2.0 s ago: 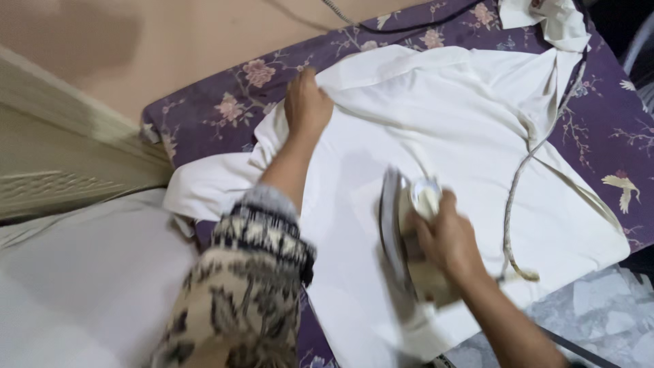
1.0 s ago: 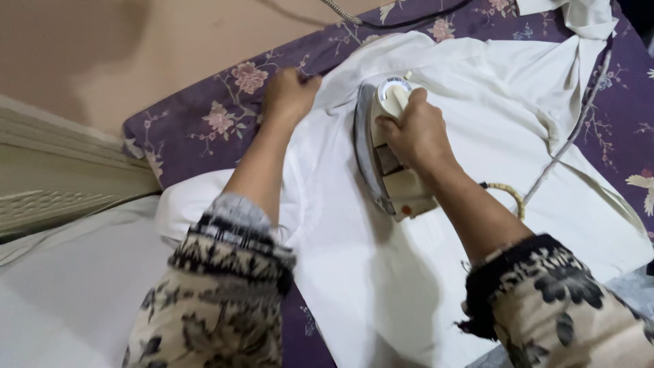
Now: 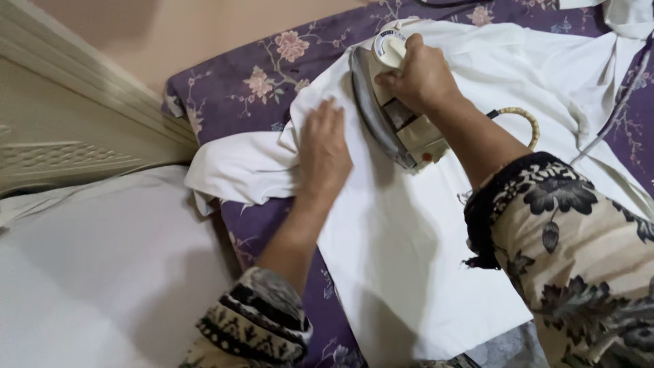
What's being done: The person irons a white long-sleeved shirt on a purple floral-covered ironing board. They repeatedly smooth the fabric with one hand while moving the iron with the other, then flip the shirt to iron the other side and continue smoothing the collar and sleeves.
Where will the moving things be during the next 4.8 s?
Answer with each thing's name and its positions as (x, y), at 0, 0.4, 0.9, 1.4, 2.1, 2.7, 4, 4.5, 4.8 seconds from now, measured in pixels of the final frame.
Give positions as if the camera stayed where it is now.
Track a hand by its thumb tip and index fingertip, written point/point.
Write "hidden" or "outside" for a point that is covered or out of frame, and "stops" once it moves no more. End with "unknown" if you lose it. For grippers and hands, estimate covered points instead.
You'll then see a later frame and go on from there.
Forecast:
cream electric iron: (396, 107) (426, 220) (439, 247) (462, 292) (561, 260) (516, 181) outside (638, 154) (641, 155)
white long-sleeved shirt: (455, 174) (455, 174) (455, 174) (455, 174) (455, 174) (455, 174) (452, 169) (571, 161) (484, 150)
left hand: (335, 136)/(336, 108) (353, 215)/(355, 187) (371, 230)/(354, 204) (401, 273)/(368, 243) (430, 296)/(390, 265) (426, 295)/(395, 267) (564, 106)/(556, 106) (649, 22)/outside (524, 39)/(533, 29)
right hand: (379, 79)/(408, 56) (415, 199)/(440, 185) (424, 225)/(450, 211) (451, 292)/(467, 264) (541, 260)/(567, 237) (500, 173)/(524, 146) (642, 255)/outside (609, 152)/(630, 128) (617, 157)/(636, 135)

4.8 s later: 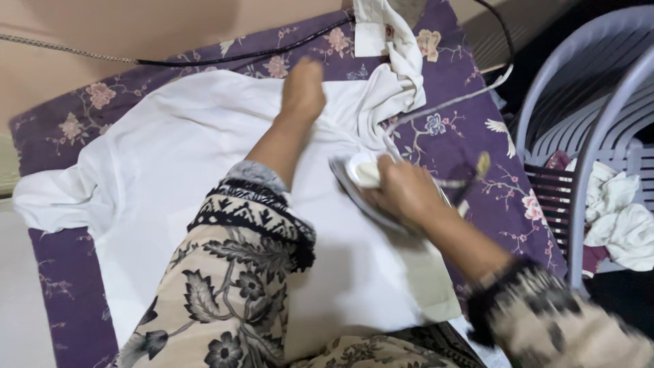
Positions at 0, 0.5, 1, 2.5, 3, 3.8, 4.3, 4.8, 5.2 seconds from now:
cream electric iron: (388, 192) (412, 241) (339, 153) (293, 232) (420, 198) (330, 168) (313, 124) (306, 103) (306, 167)
white long-sleeved shirt: (220, 189) (219, 199) (219, 216) (219, 216) (272, 209) (256, 206) (257, 214) stops
left hand: (310, 88)/(317, 79) (308, 87)/(310, 79) (280, 63)/(277, 53) (228, 147)/(227, 132) (295, 92)/(299, 90) (297, 62)/(301, 56) (259, 155)/(249, 131) (262, 204)/(244, 180) (257, 200)/(238, 178)
right hand: (366, 194)/(386, 174) (390, 249)/(409, 227) (316, 154)/(339, 130) (260, 230)/(287, 210) (400, 189)/(420, 176) (311, 135)/(339, 140) (288, 84)/(316, 93) (278, 64)/(305, 84) (275, 138)/(306, 138)

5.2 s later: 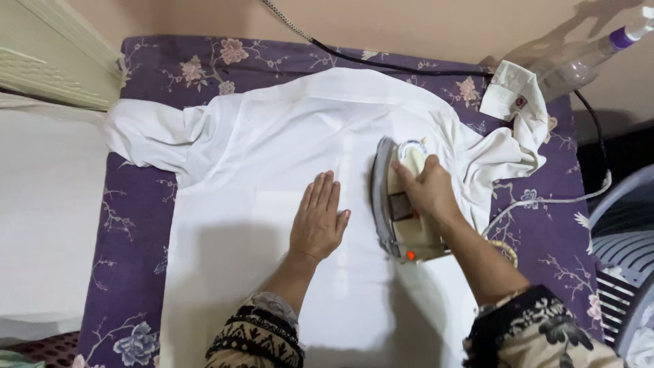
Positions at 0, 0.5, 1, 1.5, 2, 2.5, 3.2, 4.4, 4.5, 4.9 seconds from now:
cream electric iron: (412, 199) (400, 173) (385, 167) (381, 234) (384, 167) (380, 336) (378, 338) (299, 197) (301, 179) (291, 248)
left hand: (348, 210)/(336, 180) (344, 213)/(331, 183) (319, 248)/(303, 216) (320, 250)/(303, 215) (321, 250)/(302, 215) (294, 284)/(283, 249) (265, 292)/(251, 256) (203, 306)/(184, 271) stops
right hand: (397, 161)/(421, 171) (382, 142)/(405, 147) (367, 145)/(391, 137) (368, 218)/(392, 210) (370, 148)/(387, 144) (360, 316)/(385, 300) (374, 326)/(384, 303) (291, 143)/(303, 169) (290, 125)/(300, 147) (278, 232)/(288, 219)

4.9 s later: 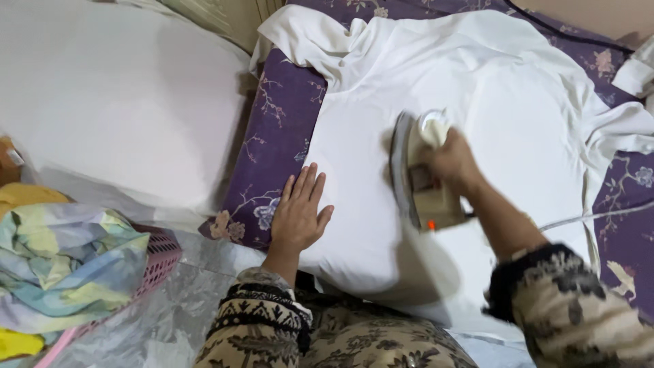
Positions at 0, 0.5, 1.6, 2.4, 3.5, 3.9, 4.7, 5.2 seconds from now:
cream electric iron: (429, 171) (388, 267) (531, 339) (594, 234) (593, 238) (546, 265) (518, 138) (517, 270)
left hand: (332, 206)/(321, 173) (293, 199)/(281, 173) (414, 258)/(409, 219) (407, 258)/(407, 218) (411, 245)/(401, 213) (377, 233)/(364, 201) (376, 234)/(361, 204) (377, 230)/(360, 198)
right hand: (424, 152)/(432, 144) (382, 265)/(379, 234) (550, 334)/(563, 326) (620, 227)/(631, 216) (614, 234)/(624, 222) (552, 258)/(558, 240) (535, 115)/(538, 112) (535, 267)/(535, 252)

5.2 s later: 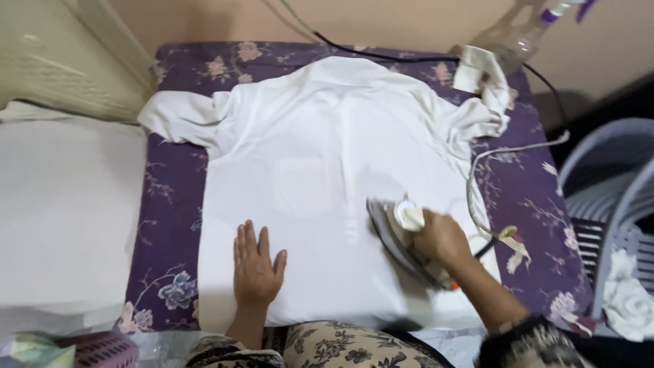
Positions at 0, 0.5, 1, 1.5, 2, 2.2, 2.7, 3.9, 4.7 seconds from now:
cream electric iron: (414, 242) (463, 227) (476, 180) (551, 188) (579, 214) (535, 209) stops
white long-sleeved shirt: (342, 194) (342, 194) (342, 194) (342, 194) (342, 194) (342, 194) (330, 250) (268, 302) outside
left hand: (282, 250)/(260, 228) (285, 250)/(264, 230) (279, 251)/(259, 233) (278, 254)/(256, 235) (205, 289)/(150, 315) (228, 299)/(216, 299) (187, 306)/(186, 297) outside outside
right hand: (422, 234)/(420, 222) (474, 218)/(475, 209) (486, 167)/(483, 159) (566, 202)/(585, 189) (545, 245)/(562, 238) (451, 262)/(454, 252) (213, 297)/(232, 277) (368, 207)/(369, 169) outside

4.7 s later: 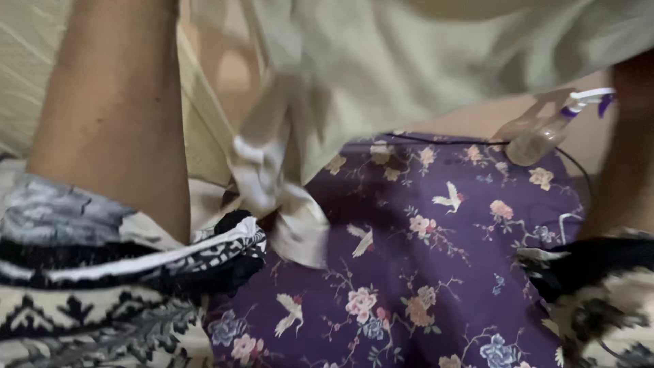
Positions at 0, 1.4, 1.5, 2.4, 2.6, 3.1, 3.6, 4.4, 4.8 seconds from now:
white long-sleeved shirt: (399, 72) (368, 215) (373, 196) (381, 158) (388, 171) (382, 221) (363, 212) (381, 189) (395, 201)
left hand: (148, 33)/(130, 10) (293, 190)/(292, 189) (289, 159)/(287, 156) (363, 182)/(374, 160) (378, 249)/(376, 255) (314, 294)/(297, 293) (269, 176)/(262, 173) (314, 253)/(321, 242) (303, 284)/(311, 288)
right hand: (628, 14)/(596, 8) (451, 207)/(452, 209) (463, 180)/(465, 182) (424, 184)/(423, 185) (424, 280)/(420, 269) (462, 302)/(466, 310) (462, 177)/(464, 181) (442, 259)/(450, 262) (530, 314)/(551, 320)

